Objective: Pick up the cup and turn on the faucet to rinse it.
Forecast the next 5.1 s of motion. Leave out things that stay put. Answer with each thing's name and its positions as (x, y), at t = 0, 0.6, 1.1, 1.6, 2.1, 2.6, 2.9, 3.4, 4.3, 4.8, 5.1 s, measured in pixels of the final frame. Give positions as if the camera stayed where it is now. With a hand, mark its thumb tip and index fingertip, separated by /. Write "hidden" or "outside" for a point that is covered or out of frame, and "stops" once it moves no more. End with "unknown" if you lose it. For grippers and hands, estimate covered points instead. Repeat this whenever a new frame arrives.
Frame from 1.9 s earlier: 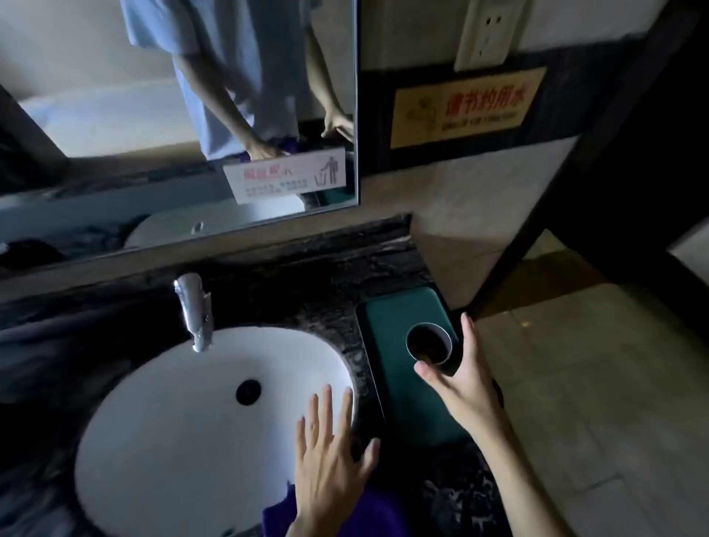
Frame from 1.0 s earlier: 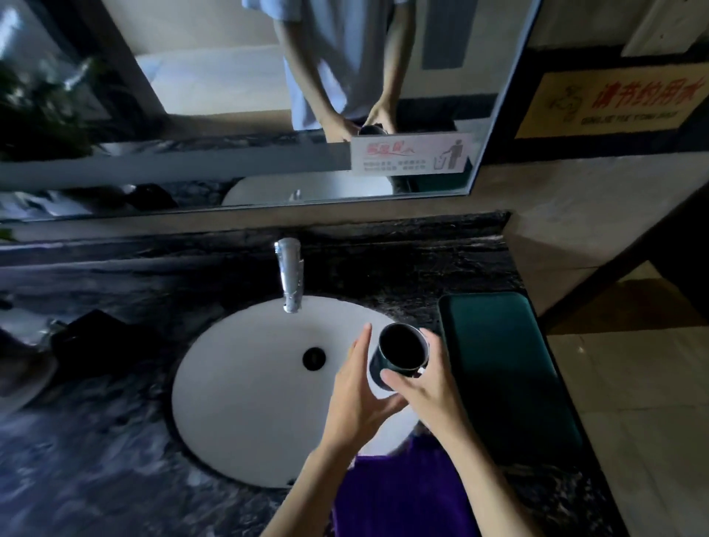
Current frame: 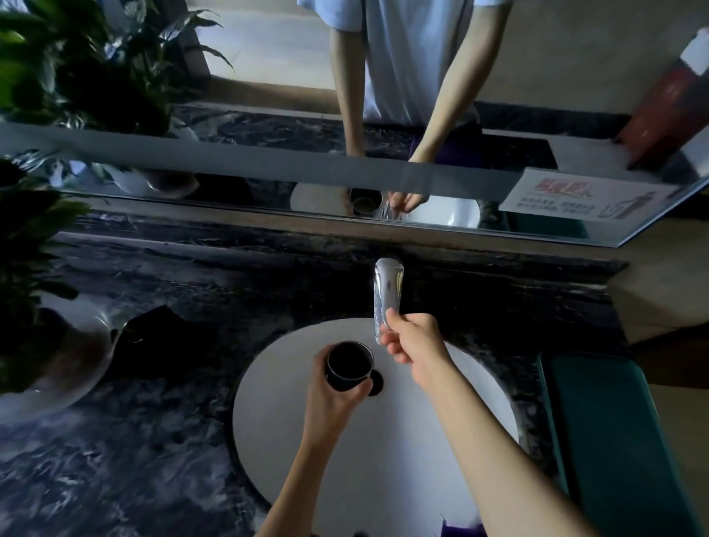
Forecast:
dark green cup: (348, 367) (364, 366) (377, 366) (372, 359) (367, 355) (379, 372) (383, 364) (374, 348) (365, 358) (370, 363) (373, 362)
left hand: (369, 381)/(342, 352) (381, 384)/(360, 357) (388, 386)/(371, 352) (385, 382)/(366, 347) (383, 381)/(363, 348) (382, 357)/(377, 359) (378, 342)/(387, 358) (364, 325)/(390, 343) (366, 335)/(382, 352) (343, 343)/(371, 357) (353, 351)/(376, 363)
right hand: (387, 314)/(382, 332) (424, 347)/(416, 337) (413, 384)/(404, 375) (413, 379)/(403, 372) (415, 381)/(405, 373) (397, 373)/(394, 361) (385, 363)/(390, 349) (374, 339)/(383, 341) (381, 344)/(377, 355) (389, 349)/(376, 364) (376, 342)/(380, 350)

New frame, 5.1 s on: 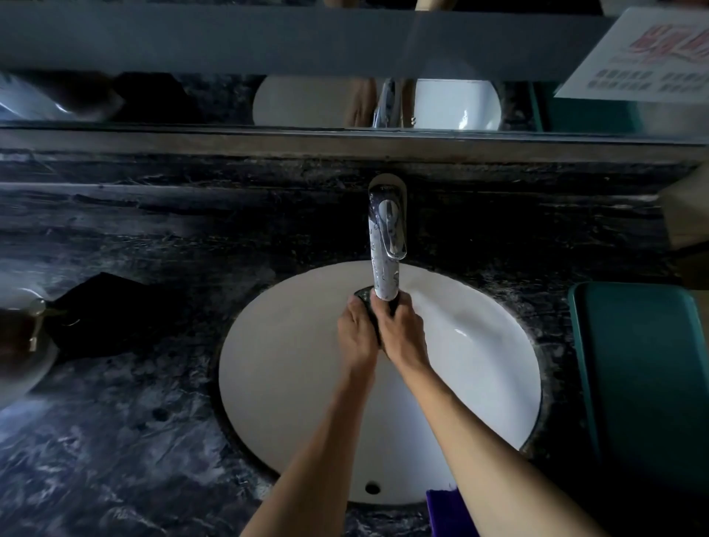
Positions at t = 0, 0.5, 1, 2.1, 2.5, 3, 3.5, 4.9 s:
left hand: (350, 300)/(377, 311) (359, 299)/(384, 312) (361, 293)/(393, 297) (371, 306)/(399, 306) (370, 305)/(398, 307) (375, 295)/(393, 305) (371, 298)/(386, 308) (399, 323)/(373, 287)
right hand: (376, 290)/(382, 296) (371, 298)/(380, 302) (379, 305)/(377, 290) (369, 309)/(376, 301) (379, 300)/(379, 298) (385, 295)/(384, 301) (390, 294)/(381, 313) (417, 318)/(402, 318)

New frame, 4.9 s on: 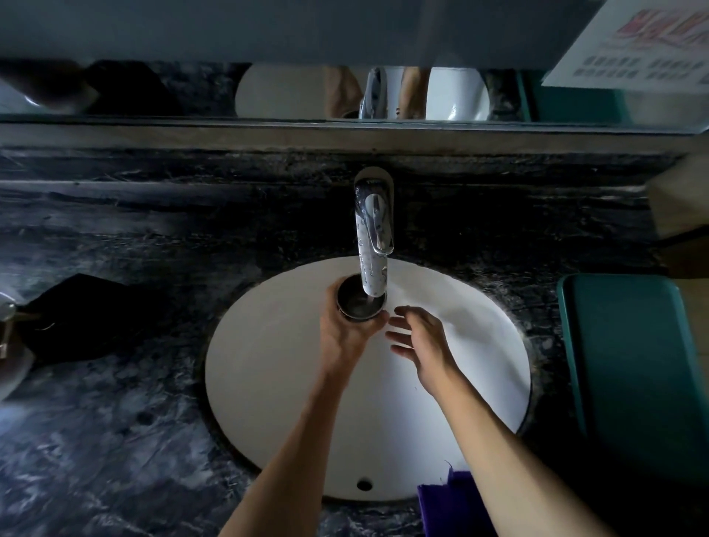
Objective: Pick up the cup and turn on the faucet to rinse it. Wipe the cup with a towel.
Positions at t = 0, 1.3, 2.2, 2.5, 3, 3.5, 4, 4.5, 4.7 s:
dark green cup: (360, 299) (367, 295) (364, 297) (365, 299) (375, 357) (385, 380) (379, 398) (390, 425) (391, 441)
purple towel: (454, 506) (454, 506) (454, 506) (454, 506) (454, 506) (454, 506) (454, 506) (454, 506) (504, 510)
left hand: (389, 319)/(362, 283) (388, 319)/(364, 281) (388, 318)/(361, 285) (390, 320)/(361, 287) (390, 343)/(370, 336) (374, 356)/(380, 368) (359, 380)/(381, 384) (370, 407)/(388, 404) (379, 415)/(393, 412)
right hand: (407, 313)/(392, 314) (406, 231)/(402, 260) (382, 252)/(376, 275) (380, 264)/(376, 285) (459, 358)/(452, 370) (481, 454)/(475, 452) outside/(461, 534) outside outside

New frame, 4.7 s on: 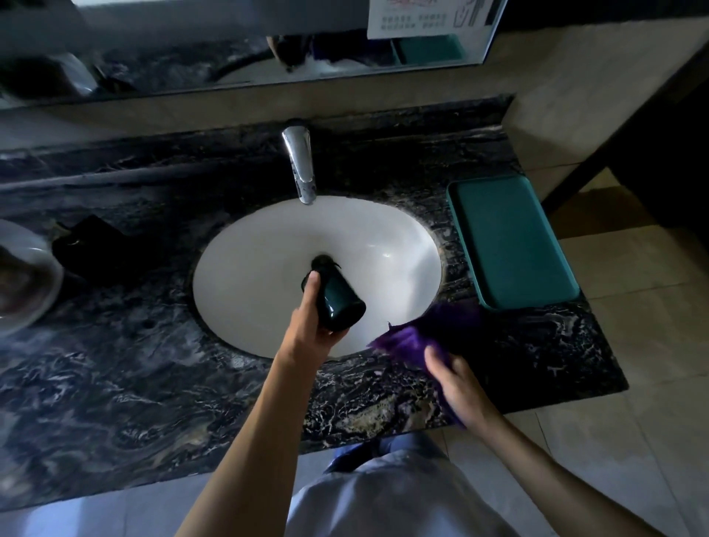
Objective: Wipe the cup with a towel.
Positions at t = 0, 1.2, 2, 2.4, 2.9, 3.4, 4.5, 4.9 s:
dark green cup: (335, 300) (315, 236) (315, 232) (310, 230) (309, 223) (313, 215) (321, 208) (327, 210)
purple towel: (430, 345) (344, 251) (345, 248) (345, 248) (345, 240) (339, 242) (335, 270) (327, 265)
left hand: (319, 273)/(336, 286) (323, 204)/(335, 230) (303, 195)/(328, 206) (299, 200)/(331, 209) (294, 194)/(329, 201) (293, 184)/(313, 198) (287, 184)/(324, 200) (313, 177)/(319, 173)
right hand: (422, 344)/(405, 351) (337, 194)/(325, 196) (325, 186)/(307, 191) (327, 182)/(313, 188) (318, 170)/(304, 178) (328, 171)/(324, 179) (323, 175)/(320, 148) (325, 175)/(331, 183)

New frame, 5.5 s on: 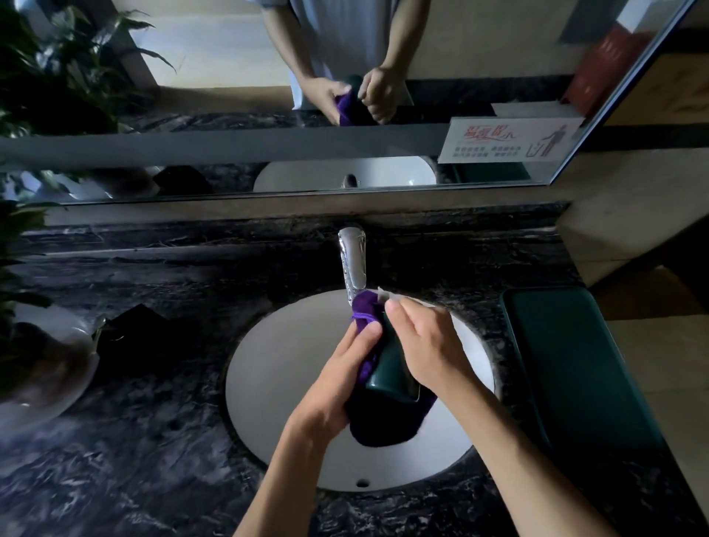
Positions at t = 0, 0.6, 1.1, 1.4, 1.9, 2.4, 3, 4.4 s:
dark green cup: (394, 363) (386, 350) (387, 352) (405, 364) (401, 367) (399, 370) (399, 374) (371, 313)
purple towel: (372, 385) (379, 397) (379, 401) (377, 368) (369, 353) (370, 358) (378, 382) (365, 367)
left hand: (388, 323)/(398, 315) (379, 320)/(389, 309) (377, 325)/(400, 321) (386, 319)/(401, 311) (379, 329)/(393, 325) (380, 333)/(391, 332) (378, 333)/(393, 335) (341, 315)/(376, 312)
right hand: (391, 301)/(400, 331) (394, 288)/(387, 322) (397, 291)/(393, 326) (392, 285)/(400, 326) (378, 294)/(397, 327) (374, 299)/(392, 329) (384, 296)/(399, 336) (388, 276)/(399, 319)

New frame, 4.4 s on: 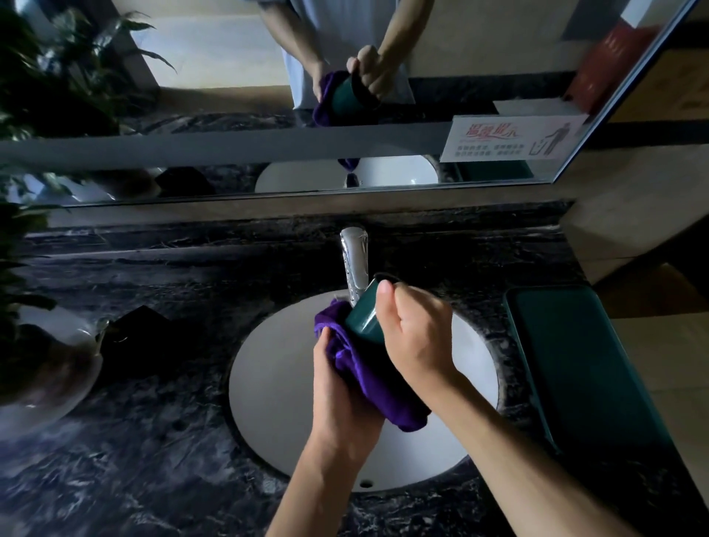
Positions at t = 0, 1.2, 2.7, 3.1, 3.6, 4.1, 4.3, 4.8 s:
dark green cup: (373, 313) (398, 365) (401, 314) (388, 317) (410, 333) (417, 333) (409, 327) (422, 328)
purple towel: (368, 368) (389, 416) (360, 341) (344, 333) (355, 322) (373, 340) (360, 337) (359, 326)
left hand: (343, 315)/(378, 313) (373, 328)/(408, 332) (375, 327)/(398, 319) (353, 318)/(366, 312) (337, 288)/(351, 275) (376, 307)/(391, 333) (347, 289)/(366, 300) (326, 282)/(316, 293)
right hand: (391, 277)/(402, 320) (364, 297)/(393, 328) (391, 327)/(399, 294) (373, 357)/(408, 282) (404, 338)/(386, 293) (421, 291)/(406, 306) (396, 322)/(393, 297) (427, 318)/(419, 291)

